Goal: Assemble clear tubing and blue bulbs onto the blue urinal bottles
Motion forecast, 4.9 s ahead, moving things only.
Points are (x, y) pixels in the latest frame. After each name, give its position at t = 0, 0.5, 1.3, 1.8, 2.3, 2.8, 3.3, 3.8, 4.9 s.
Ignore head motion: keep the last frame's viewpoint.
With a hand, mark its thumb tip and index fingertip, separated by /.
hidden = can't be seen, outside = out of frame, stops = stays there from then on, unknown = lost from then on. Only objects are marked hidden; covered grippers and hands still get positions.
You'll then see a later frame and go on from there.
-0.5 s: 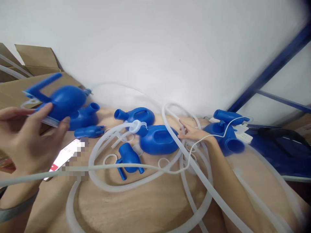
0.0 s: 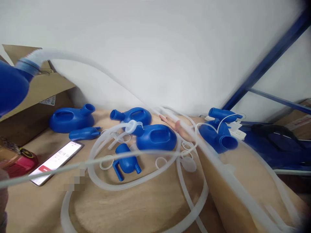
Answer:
blue urinal bottle: (156, 139) (156, 139) (168, 141) (164, 143) (169, 140) (178, 134) (178, 134) (169, 131) (133, 101)
blue bulb with metal hose clamp: hidden (129, 113) (162, 128) (155, 120) (156, 122) (163, 112) (178, 101) (183, 92) (121, 89)
clear corrugated tube with cap: hidden (115, 197) (122, 195) (125, 194) (126, 188) (87, 142) hidden hidden (49, 80)
right hand: (175, 121)/(158, 117) (158, 124)/(162, 105) (160, 138)/(155, 127) (162, 136)/(155, 126) (161, 130)/(159, 127) (170, 122)/(170, 117) (181, 117)/(178, 110) (179, 113)/(180, 99) (163, 146)/(160, 132)

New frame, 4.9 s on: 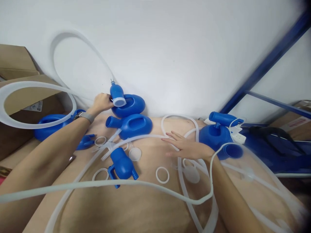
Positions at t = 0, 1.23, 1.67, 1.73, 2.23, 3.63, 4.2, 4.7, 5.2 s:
blue urinal bottle: (130, 106) (120, 116) stops
blue bulb with metal hose clamp: (117, 93) (116, 102) stops
clear corrugated tube with cap: (29, 85) outside stops
blue bulb with hook handle: (122, 164) (130, 168) (138, 157) (141, 156) (144, 150) (148, 151) (148, 148) (148, 142) (144, 151)
clear corrugated tube with cap: (158, 137) (158, 137) (158, 137) (158, 137) hidden hidden (162, 129) (168, 120) (167, 131)
white plastic ring: (101, 176) (101, 176) (101, 176) (101, 176) hidden (136, 146) (137, 143) (139, 133) (133, 147)
left hand: (120, 104)/(113, 103) (122, 165)/(131, 150) (133, 159)/(136, 143) (124, 164)/(129, 149) unknown
right hand: (164, 156)/(160, 139) (146, 169)/(140, 151) (139, 170)/(136, 146) (141, 168)/(138, 145) (144, 162)/(142, 139) (146, 155)/(142, 140) (148, 153)/(145, 138) (145, 150)/(146, 130) (142, 158)/(139, 137)

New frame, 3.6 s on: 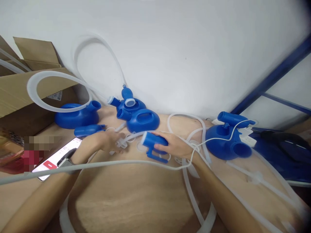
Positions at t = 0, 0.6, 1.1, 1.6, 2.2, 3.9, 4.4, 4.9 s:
blue urinal bottle: (143, 121) (143, 121) (143, 121) (143, 121) (143, 121) (144, 128) stops
blue bulb with hook handle: (155, 142) (156, 138) (157, 133) (151, 142) (145, 154) (146, 159) stops
clear corrugated tube with cap: hidden (170, 123) (176, 115) (174, 125) (163, 131) (165, 120) stops
white plastic ring: (144, 138) (145, 134) (147, 125) (141, 138) (134, 153) (131, 158) stops
right hand: (153, 145)/(149, 132) (156, 143)/(153, 130) (153, 140)/(155, 122) (149, 148)/(147, 129) (143, 163)/(137, 148) (146, 118)/(150, 117) (147, 119)/(151, 119) (148, 120)/(151, 119)

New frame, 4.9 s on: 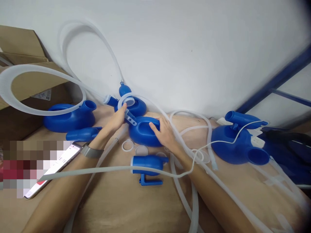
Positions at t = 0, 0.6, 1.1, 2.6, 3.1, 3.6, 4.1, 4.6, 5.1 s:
clear corrugated tube with cap: (170, 123) (169, 121) (170, 122) (163, 116) (188, 146) stops
white plastic ring: (128, 146) (128, 146) (128, 146) (128, 146) (128, 137) (128, 128) (128, 118) stops
right hand: (150, 122)/(153, 121) (152, 123)/(155, 122) (152, 123)/(154, 122) (156, 123)/(158, 124) stops

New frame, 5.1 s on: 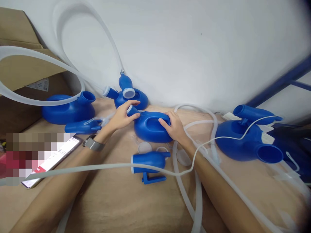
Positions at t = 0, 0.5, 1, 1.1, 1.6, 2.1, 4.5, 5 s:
clear round lid with tab: (145, 148) (145, 148) (145, 148) (145, 148) (145, 148) (145, 148) hidden (127, 137)
left hand: (140, 113)/(140, 102) (140, 114)/(141, 99) (138, 111)/(138, 104) (139, 111)/(134, 101) (137, 110)/(133, 99) (137, 109)/(132, 99) unknown

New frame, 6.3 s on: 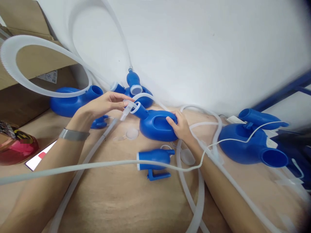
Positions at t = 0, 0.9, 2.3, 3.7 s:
left hand: (132, 106)/(134, 102) (130, 94)/(133, 97) (145, 106)/(140, 97) (149, 114)/(142, 97)

